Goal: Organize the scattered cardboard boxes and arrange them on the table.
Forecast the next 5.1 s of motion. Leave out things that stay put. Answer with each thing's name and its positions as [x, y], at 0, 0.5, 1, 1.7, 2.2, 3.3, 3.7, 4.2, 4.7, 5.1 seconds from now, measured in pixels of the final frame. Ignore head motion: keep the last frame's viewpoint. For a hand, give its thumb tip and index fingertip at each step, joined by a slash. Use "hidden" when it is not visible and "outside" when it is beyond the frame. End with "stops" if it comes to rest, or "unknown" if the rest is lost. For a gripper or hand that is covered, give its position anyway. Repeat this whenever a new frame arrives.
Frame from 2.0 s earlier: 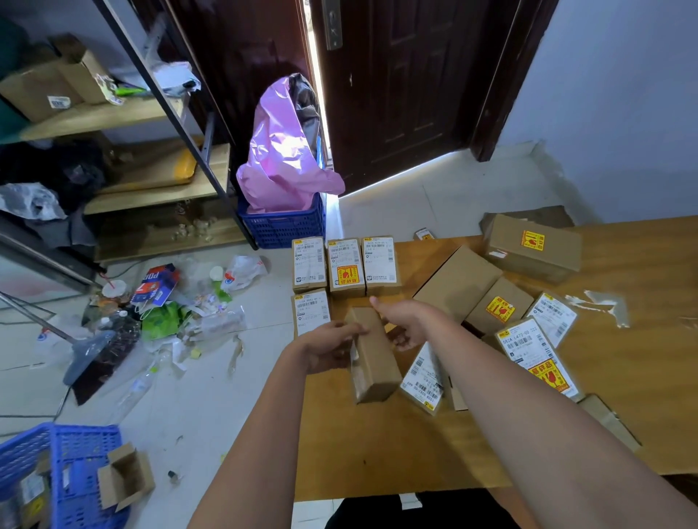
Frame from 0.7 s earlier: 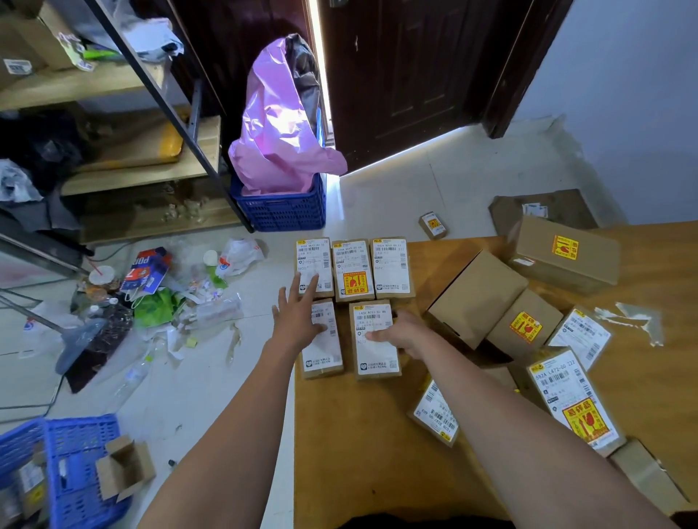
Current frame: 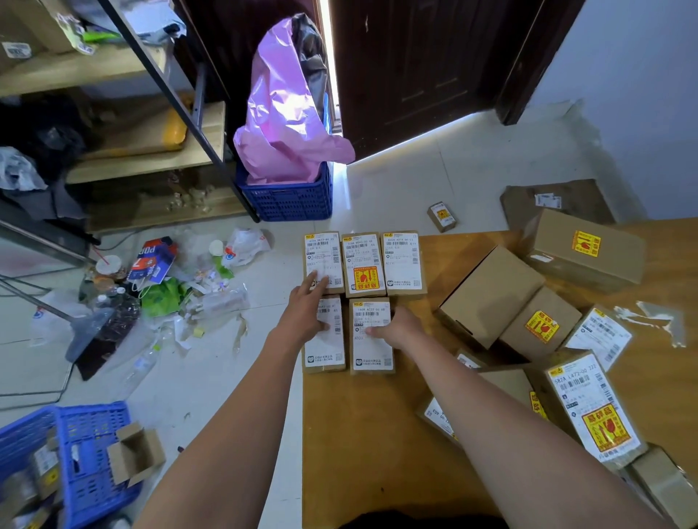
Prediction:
small cardboard box with white barcode label: [441, 417] [441, 417] [441, 417] [441, 417] [441, 417] [441, 417] [441, 417] [461, 408] [451, 393] [450, 382]
left hand: [325, 328]/[323, 276] [329, 325]/[323, 277] [336, 287]/[328, 256] [326, 303]/[303, 273] [323, 321]/[300, 314] [396, 313]/[394, 310] [460, 385]/[451, 353] [465, 422]/[422, 368] [449, 409]/[401, 367] [449, 393]/[402, 359]
right hand: [365, 330]/[375, 319] [366, 320]/[375, 318] [393, 287]/[407, 250] [412, 284]/[440, 268] [374, 323]/[377, 325] [428, 314]/[428, 312] [477, 344]/[481, 362] [462, 355]/[461, 362] [452, 351]/[453, 361] [461, 353]/[462, 361]

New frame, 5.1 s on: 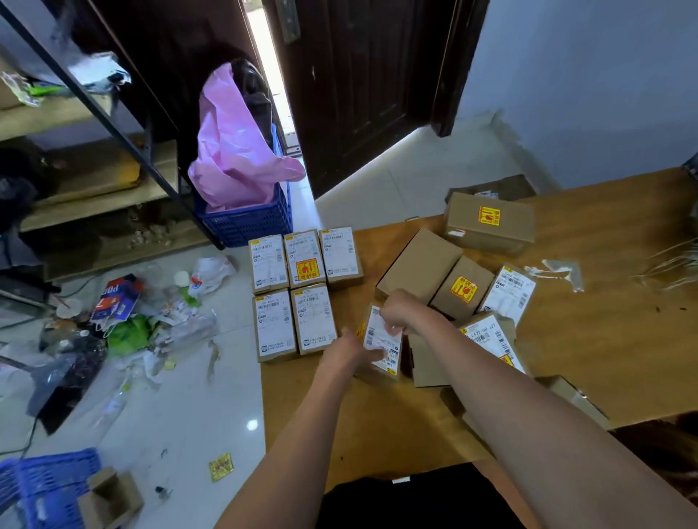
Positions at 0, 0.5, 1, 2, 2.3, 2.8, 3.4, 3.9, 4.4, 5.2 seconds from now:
small cardboard box with white barcode label: [382, 341] [360, 326] [346, 296] [359, 313] [354, 313] stops
left hand: [383, 352]/[344, 333] [352, 317]/[337, 302] [324, 295]/[324, 299] [288, 326]/[266, 308] [287, 329]/[255, 310] [286, 327]/[254, 314] [285, 328]/[258, 318] [285, 326]/[260, 317] [306, 301]/[285, 286] [454, 331]/[441, 316]
right hand: [389, 316]/[390, 322] [375, 292]/[375, 272] [362, 283]/[372, 284] [355, 302]/[380, 297] [357, 305]/[371, 309] [363, 305]/[371, 309] [359, 302]/[368, 308] [349, 306]/[361, 307] [361, 289]/[373, 291] [473, 323]/[508, 302]

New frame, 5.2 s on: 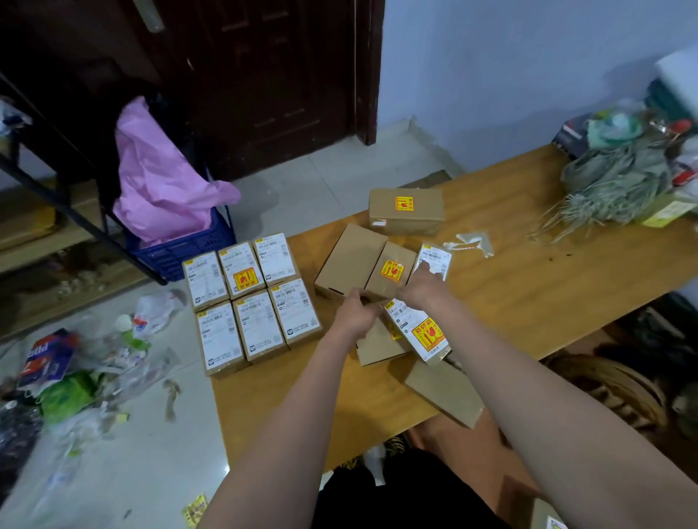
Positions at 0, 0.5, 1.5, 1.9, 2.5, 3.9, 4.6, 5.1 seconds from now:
small box with white label and fragile sticker: [419, 327] [419, 324] [318, 333] [279, 385] [253, 409] [238, 406] stops
left hand: [381, 304]/[370, 294] [395, 313]/[393, 316] [297, 323]/[289, 325] [258, 374]/[254, 377] [233, 406]/[228, 401] [210, 368]/[211, 370] [348, 290]/[353, 294] [407, 261]/[408, 259]
right hand: [397, 294]/[423, 271] [404, 311]/[416, 295] [315, 328]/[325, 316] [274, 380]/[288, 359] [257, 406]/[267, 390] [249, 369]/[255, 368] [365, 292]/[365, 291] [430, 261]/[442, 259]

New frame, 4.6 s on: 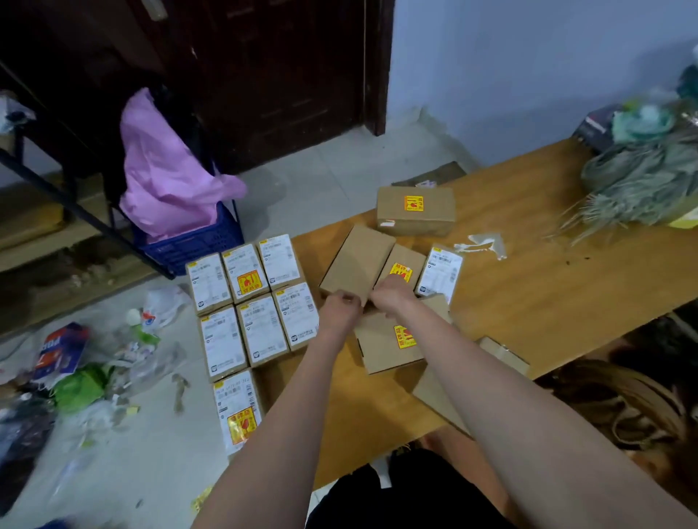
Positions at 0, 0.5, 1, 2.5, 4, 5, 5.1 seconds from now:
small cardboard box with white shipping label: [440, 274] [440, 272] [447, 270] [364, 274] [300, 373] [289, 393] [289, 393]
left hand: [355, 298]/[360, 301] [417, 267]/[418, 264] [435, 266]/[442, 268] [351, 285]/[341, 269] [249, 375]/[249, 367] [246, 408]/[224, 400] [247, 408]/[226, 399]
right hand: [373, 300]/[372, 299] [441, 267]/[455, 264] [452, 271]/[445, 273] [366, 272]/[369, 270] [302, 376]/[305, 367] [288, 397]/[304, 384] [291, 395]/[304, 383]

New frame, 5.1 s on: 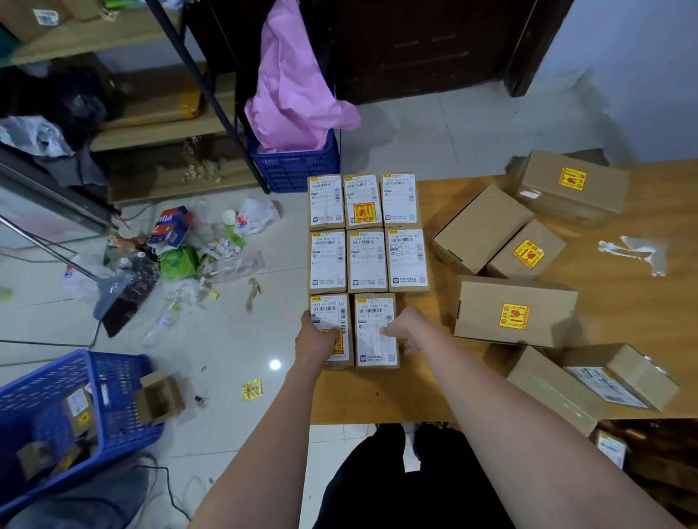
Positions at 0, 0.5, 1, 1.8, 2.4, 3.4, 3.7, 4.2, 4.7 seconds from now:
small cardboard box with two fragile stickers: [528, 252] [528, 252] [528, 252] [528, 252] [524, 256] [543, 221] [515, 240] [468, 261] [444, 265]
left hand: [337, 329]/[318, 314] [336, 328]/[317, 314] [336, 287]/[316, 273] [502, 242]/[489, 228] [528, 236]/[514, 227] [528, 194]/[539, 201] [514, 219]/[505, 213] [472, 259]/[448, 228] [442, 272]/[413, 242]
right hand: [380, 333]/[392, 327] [376, 333]/[387, 327] [395, 293]/[397, 292] [545, 246]/[554, 247] [546, 242]/[549, 251] [605, 195]/[581, 210] [539, 231]/[538, 229] [478, 249]/[475, 246] [460, 263]/[471, 257]

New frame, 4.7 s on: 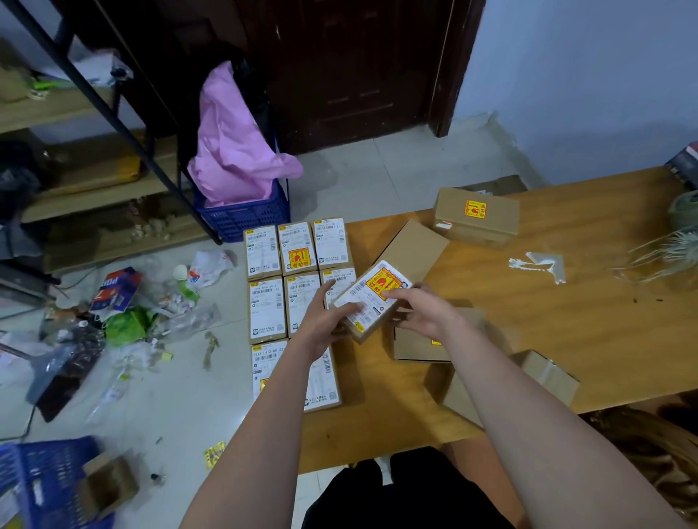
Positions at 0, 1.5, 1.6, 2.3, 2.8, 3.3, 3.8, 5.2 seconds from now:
small cardboard box with two fragile stickers: [371, 300] [363, 366] [362, 366] [359, 363] [357, 363] [351, 359] stops
large plain cardboard box: [411, 254] [411, 254] [411, 254] [411, 254] [411, 254] [411, 254] [411, 254] [447, 260]
long cardboard box with fragile sticker: [476, 216] [476, 216] [476, 216] [476, 216] [476, 216] [476, 216] [476, 216] [509, 215]
left hand: [364, 307]/[339, 282] [286, 358]/[244, 355] [287, 360]/[245, 357] [284, 363]/[255, 367] [282, 361]/[258, 367] [293, 300]/[272, 292] [385, 278]/[370, 269] [435, 269]/[432, 237]
right hand: [379, 297]/[393, 289] [359, 373]/[379, 362] [358, 370]/[376, 361] [357, 369]/[367, 364] [357, 363]/[356, 357] [373, 317]/[381, 313] [422, 290]/[430, 290] [505, 235]/[499, 200]

